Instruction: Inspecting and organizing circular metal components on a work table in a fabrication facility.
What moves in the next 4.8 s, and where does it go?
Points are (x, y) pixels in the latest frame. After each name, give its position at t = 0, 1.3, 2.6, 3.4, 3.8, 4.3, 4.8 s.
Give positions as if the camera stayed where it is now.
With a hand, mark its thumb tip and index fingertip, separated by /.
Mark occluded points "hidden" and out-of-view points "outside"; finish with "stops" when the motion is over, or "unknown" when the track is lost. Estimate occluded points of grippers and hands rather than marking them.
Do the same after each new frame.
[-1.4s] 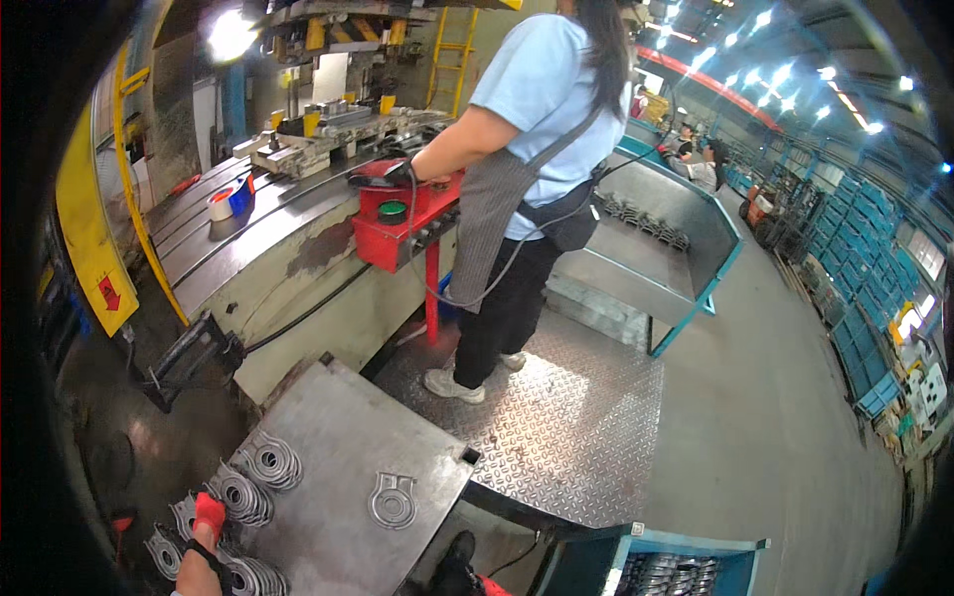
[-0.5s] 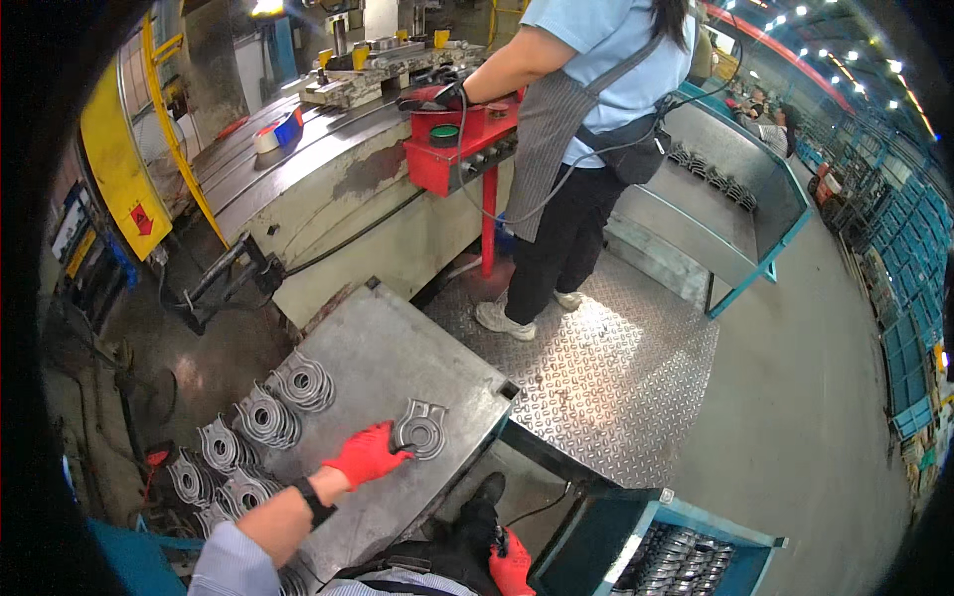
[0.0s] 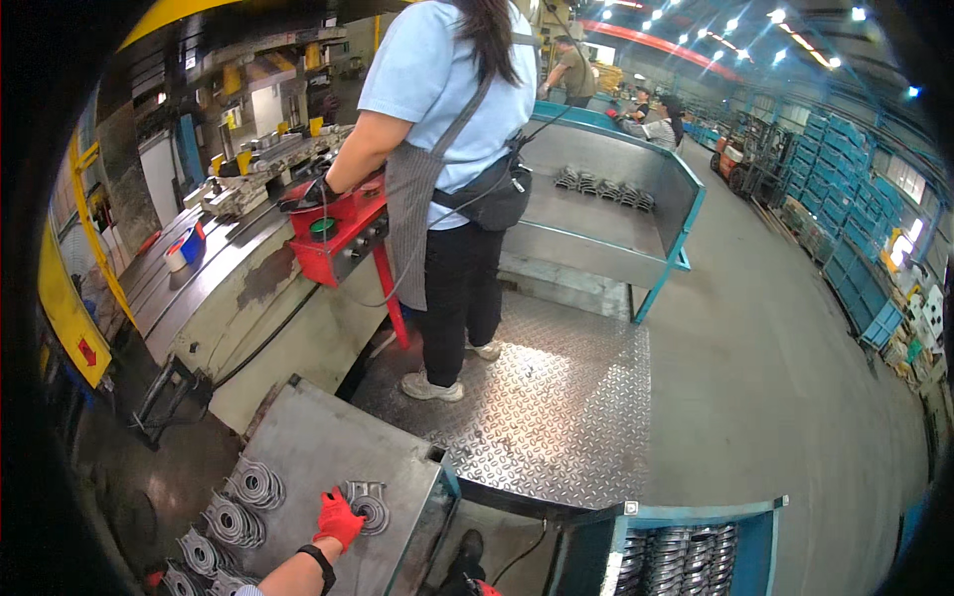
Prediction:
stamped metal ring bracket: (367, 510) (373, 564) (375, 566) (370, 567) (376, 567) (373, 569) (364, 570)
black handheld deburring tool: (474, 587) (431, 588) (435, 590) (431, 591) (432, 590) (432, 588) (426, 593)
left hand: (367, 516)/(340, 493) (375, 573)/(369, 569) (375, 574)/(369, 570) (372, 575)/(367, 570) (376, 577)/(368, 571) (376, 578)/(370, 570) (366, 577)/(367, 568)
right hand: outside/(476, 583) outside/(428, 581) outside/(430, 580) outside/(424, 581) outside/(426, 582) (432, 595)/(424, 579) outside/(415, 580)

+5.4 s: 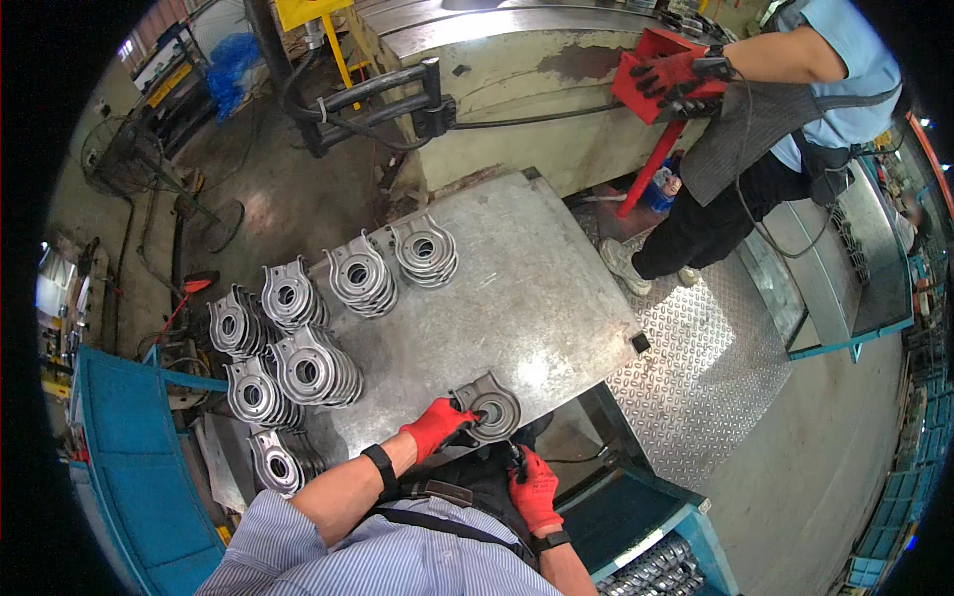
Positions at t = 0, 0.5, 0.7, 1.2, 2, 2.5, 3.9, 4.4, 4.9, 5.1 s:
stamped metal ring bracket: (489, 410) (485, 409) (468, 387) (371, 270) (359, 271) stops
black handheld deburring tool: (520, 463) (535, 460) (548, 465) hidden hidden hidden hidden hidden hidden hidden
left hand: (480, 417)/(483, 411) (472, 416)/(474, 411) (458, 385)/(455, 383) (358, 270)/(348, 271) (348, 277)/(338, 276) (495, 466)/(495, 448) (470, 435)/(452, 413) (472, 437)/(459, 415) stops
right hand: (511, 470)/(520, 446) (527, 467)/(537, 445) (539, 470)/(551, 452) (549, 460)/(554, 454) (559, 466)/(561, 455) (544, 508)/(546, 502) (559, 527)/(561, 527) (547, 514)/(547, 516) (555, 501)/(556, 502) (567, 501)/(569, 501)

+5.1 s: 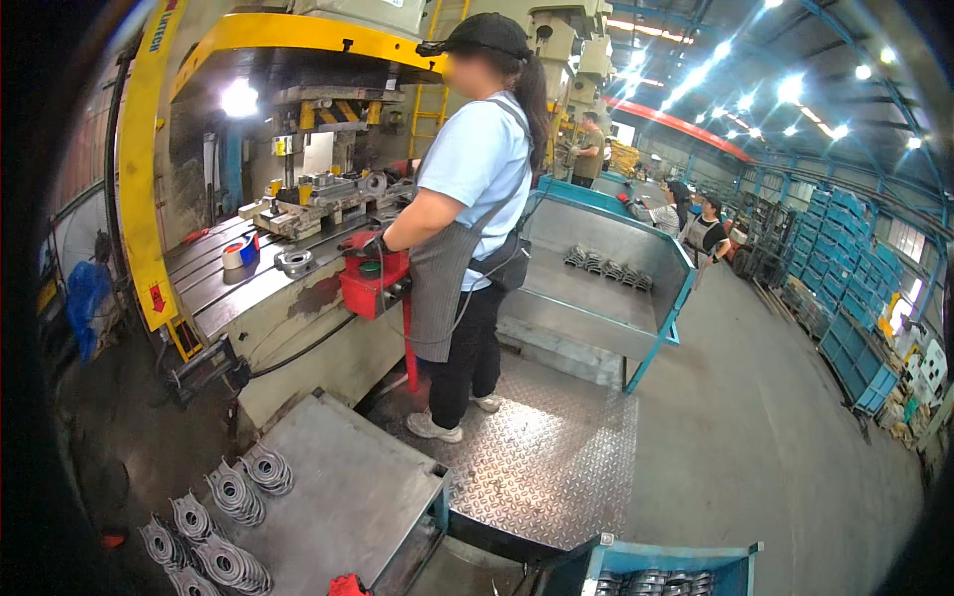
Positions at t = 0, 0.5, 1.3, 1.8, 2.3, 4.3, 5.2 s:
left hand: (369, 590)/(357, 585) (367, 593)/(354, 586) (364, 595)/(350, 586) (360, 594)/(347, 587) (362, 594)/(349, 584) (346, 523)/(333, 528) (295, 293)/(282, 280)
right hand: outside (508, 595)/(511, 595) outside outside outside (526, 573)/(524, 575) (521, 559)/(525, 566)

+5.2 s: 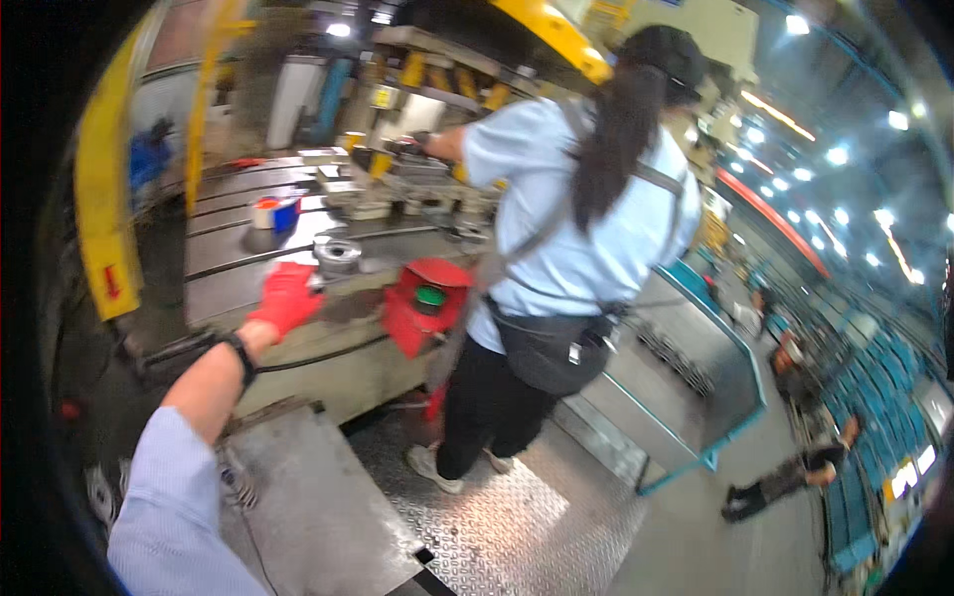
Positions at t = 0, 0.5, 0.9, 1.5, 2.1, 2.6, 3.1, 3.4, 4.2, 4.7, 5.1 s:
stamped metal ring bracket: hidden hidden (328, 262) (328, 262) (328, 262) (328, 262) (328, 262) (328, 262) (313, 241) (308, 249) (305, 255)
stamped metal ring bracket: (337, 256) (337, 256) (337, 256) (337, 256) (337, 256) (337, 256) (337, 256) (337, 256) (318, 255) (311, 262) (307, 272)
left hand: (322, 298)/(313, 273) (274, 299)/(262, 262) (258, 323)/(249, 291) (284, 467)/(270, 448) outside outside outside outside (326, 269)/(320, 244) (288, 284)/(306, 244) (288, 276)/(295, 241)

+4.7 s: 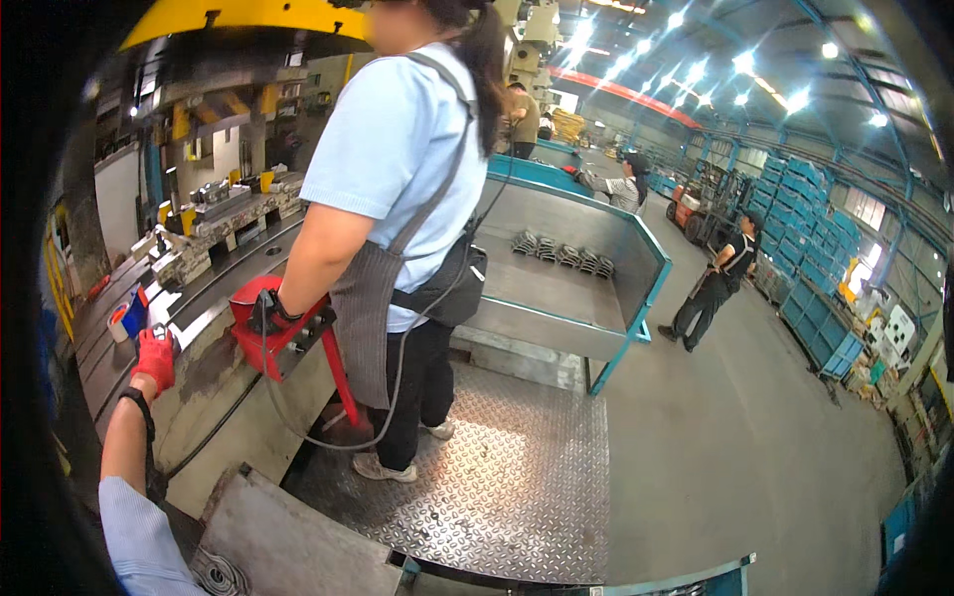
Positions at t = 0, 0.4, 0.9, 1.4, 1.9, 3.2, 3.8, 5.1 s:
stamped metal ring bracket: (161, 334) (153, 342) (287, 585) outside outside outside outside outside
stamped metal ring bracket: (167, 344) (158, 356) (293, 595) outside stops
left hand: (165, 374)/(162, 330) (152, 368)/(145, 334) (251, 576)/(265, 562) outside outside outside outside outside

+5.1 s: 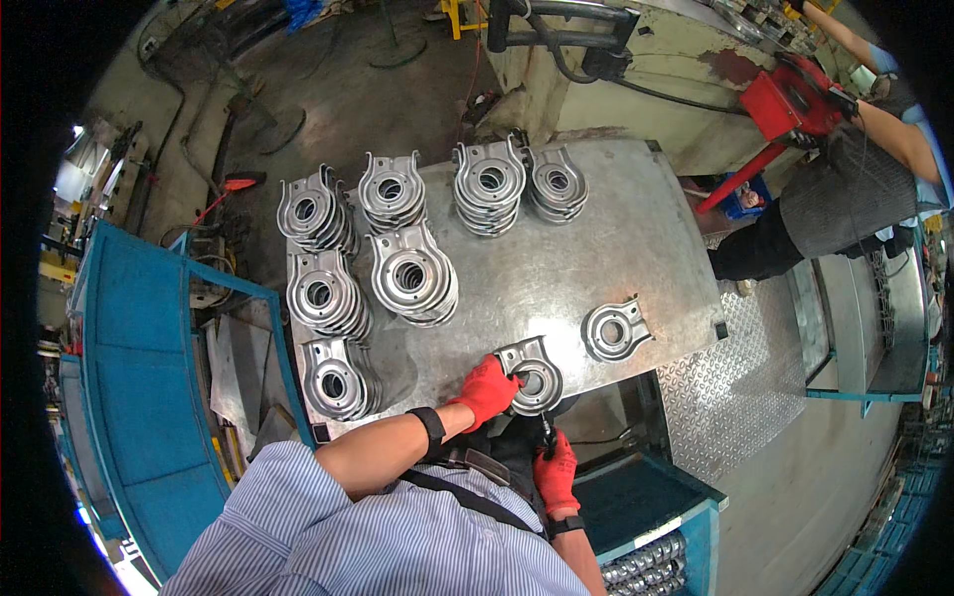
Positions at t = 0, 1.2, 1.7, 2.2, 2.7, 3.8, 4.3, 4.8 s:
stamped metal ring bracket: (531, 378) (530, 379) (533, 351) (561, 180) (572, 170) stops
stamped metal ring bracket: (613, 331) (613, 331) (613, 331) (613, 331) (613, 331) (600, 327) (584, 324) (572, 360)
black handheld deburring tool: (549, 440) (554, 437) (595, 456) (646, 464) (651, 469) (627, 466) (611, 460) (598, 450)
left hand: (519, 380)/(500, 367) (517, 379)/(501, 366) (523, 345)/(506, 332) (532, 175)/(521, 174) (529, 178)/(526, 174) (586, 328)/(581, 294) (567, 311)/(558, 296) (558, 361)/(557, 355)
right hand: (541, 445)/(551, 429) (546, 444)/(557, 425) (585, 457)/(594, 443) (643, 455)/(646, 444) (651, 460)/(654, 452) (624, 467)/(630, 462) (608, 463)/(616, 457) (591, 453)/(601, 436)

